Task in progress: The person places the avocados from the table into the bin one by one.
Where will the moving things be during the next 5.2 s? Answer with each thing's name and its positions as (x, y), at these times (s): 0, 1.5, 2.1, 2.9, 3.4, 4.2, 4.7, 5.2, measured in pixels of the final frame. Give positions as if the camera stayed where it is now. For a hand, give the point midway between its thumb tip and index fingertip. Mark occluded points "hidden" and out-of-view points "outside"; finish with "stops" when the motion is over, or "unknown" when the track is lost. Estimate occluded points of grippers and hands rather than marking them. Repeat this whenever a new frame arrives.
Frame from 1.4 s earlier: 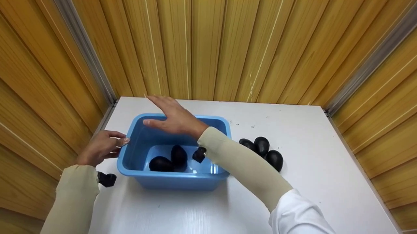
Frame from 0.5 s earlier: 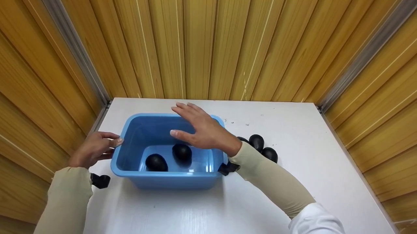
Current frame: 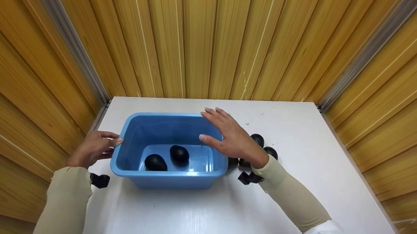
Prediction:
dark avocado: (270, 154) (269, 155) (271, 156) (271, 152) (266, 149) (251, 143) (240, 136) (226, 132)
right hand: (204, 126) (274, 156) (274, 156) (274, 153) (268, 150) (252, 144) (240, 139) (227, 135)

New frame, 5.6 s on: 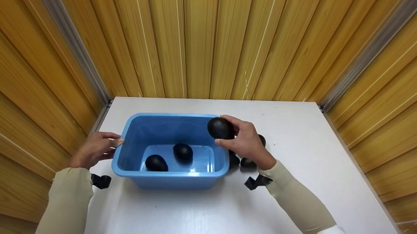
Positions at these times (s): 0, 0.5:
dark avocado: (220, 129) (208, 122)
right hand: (220, 131) (208, 125)

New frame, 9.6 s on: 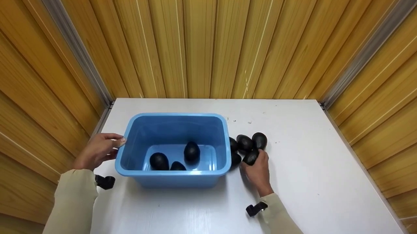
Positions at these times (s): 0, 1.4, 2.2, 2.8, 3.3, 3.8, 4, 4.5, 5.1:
dark avocado: (251, 157) (254, 160) (254, 155) (253, 150) (247, 146) (241, 141) (238, 140) (229, 136) (221, 131)
right hand: (255, 158) (256, 162) (255, 156) (253, 151) (248, 148) (242, 144) (238, 142) (230, 138) (220, 134)

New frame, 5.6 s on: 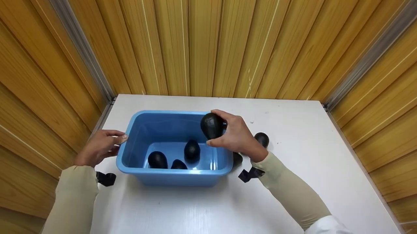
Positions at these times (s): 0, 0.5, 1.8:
dark avocado: (212, 126) (201, 121) (176, 113)
right hand: (211, 129) (201, 125) (176, 116)

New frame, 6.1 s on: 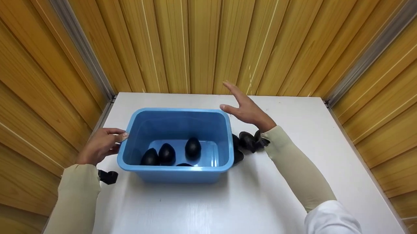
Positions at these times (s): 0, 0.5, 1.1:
right hand: (225, 96) (264, 121) (264, 140)

